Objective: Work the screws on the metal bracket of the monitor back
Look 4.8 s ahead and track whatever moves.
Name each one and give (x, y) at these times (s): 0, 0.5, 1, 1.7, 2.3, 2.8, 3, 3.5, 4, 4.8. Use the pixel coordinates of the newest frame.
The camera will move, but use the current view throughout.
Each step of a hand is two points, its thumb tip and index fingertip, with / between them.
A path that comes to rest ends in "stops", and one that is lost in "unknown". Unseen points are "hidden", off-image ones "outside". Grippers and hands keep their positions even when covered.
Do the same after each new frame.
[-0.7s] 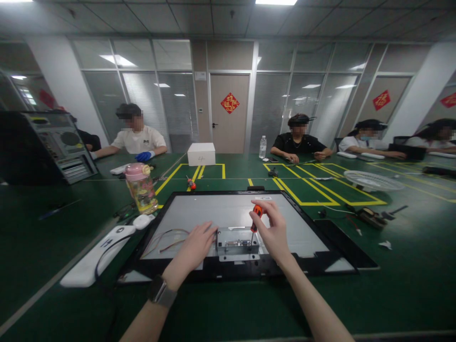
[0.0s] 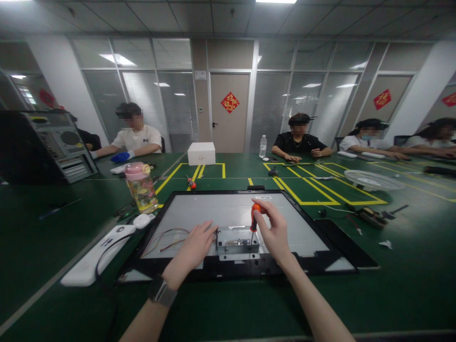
orange and black screwdriver: (254, 222) (252, 223) (255, 219) (240, 224) (239, 227) (239, 229) (239, 231) (231, 226) (230, 226) (233, 221)
right hand: (256, 211)/(252, 202) (250, 215)/(248, 204) (257, 211)/(257, 198) (244, 217)/(245, 204) (245, 219)/(242, 212) (250, 215)/(242, 214) (248, 216)/(242, 215) (230, 212)/(226, 213) (232, 209)/(228, 209) (239, 205)/(230, 202)

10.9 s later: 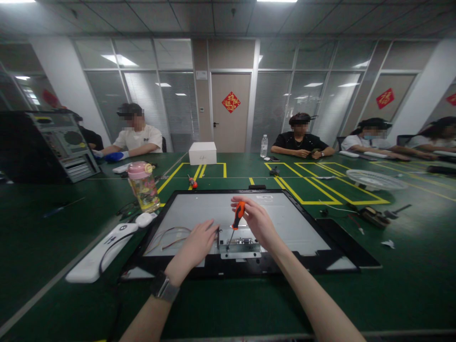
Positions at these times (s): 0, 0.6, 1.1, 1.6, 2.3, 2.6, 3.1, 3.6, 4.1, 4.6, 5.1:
right hand: (243, 203)/(235, 200) (239, 207)/(235, 203) (241, 207)/(237, 209) (240, 205)/(234, 201) (243, 205)/(233, 200) (240, 206)/(233, 201) (243, 206)/(233, 199) (237, 210)/(233, 202) (239, 208)/(232, 203) (241, 207)/(233, 198) (243, 205)/(235, 205)

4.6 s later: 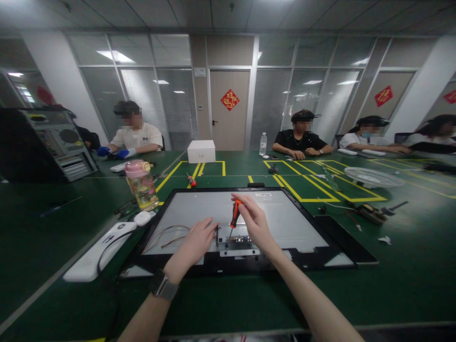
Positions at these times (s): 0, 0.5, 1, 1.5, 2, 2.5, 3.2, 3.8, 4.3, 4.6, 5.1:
right hand: (240, 205)/(231, 196) (242, 202)/(234, 203) (238, 207)/(234, 209) (237, 208)/(233, 207) (238, 206)/(232, 203) (239, 206)/(232, 204) (239, 204)/(231, 197) (238, 205)/(232, 195) (235, 208)/(232, 202) stops

